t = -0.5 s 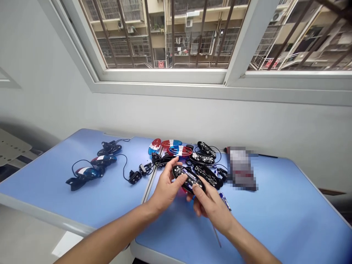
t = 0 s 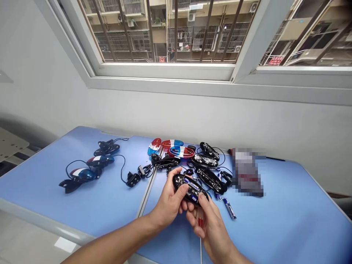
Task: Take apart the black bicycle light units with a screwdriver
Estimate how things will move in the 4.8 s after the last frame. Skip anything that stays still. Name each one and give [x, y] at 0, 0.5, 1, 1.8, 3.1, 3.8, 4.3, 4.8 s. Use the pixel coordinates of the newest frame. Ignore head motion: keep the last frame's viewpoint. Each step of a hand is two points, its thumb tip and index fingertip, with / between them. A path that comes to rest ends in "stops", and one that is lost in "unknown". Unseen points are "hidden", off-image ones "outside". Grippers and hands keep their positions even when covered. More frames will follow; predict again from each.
red-handled screwdriver: [201, 236] [201, 236] [200, 236] [200, 235] [215, 233] [217, 238] hidden hidden
left hand: [190, 181]/[183, 170] [192, 188]/[178, 166] [193, 187]/[177, 164] [184, 182]/[175, 164] [186, 190]/[192, 184] [186, 195]/[191, 189] [185, 192]/[189, 191] [185, 192]/[188, 189]
right hand: [198, 190]/[189, 200] [198, 191]/[190, 199] [198, 191]/[190, 201] [198, 191]/[189, 198] [195, 189]/[193, 194] [194, 194]/[189, 189] [192, 195]/[188, 187] [193, 197]/[189, 184]

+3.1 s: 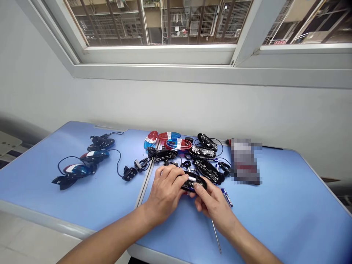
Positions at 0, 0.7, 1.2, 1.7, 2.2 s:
left hand: [183, 182]/[189, 176] [183, 187]/[188, 181] [182, 184]/[186, 182] [182, 184]/[185, 180] [180, 182]/[182, 185]
right hand: [192, 181]/[190, 186] [191, 186]/[186, 181] [189, 187]/[185, 178] [190, 188]/[186, 176] [191, 188]/[186, 175]

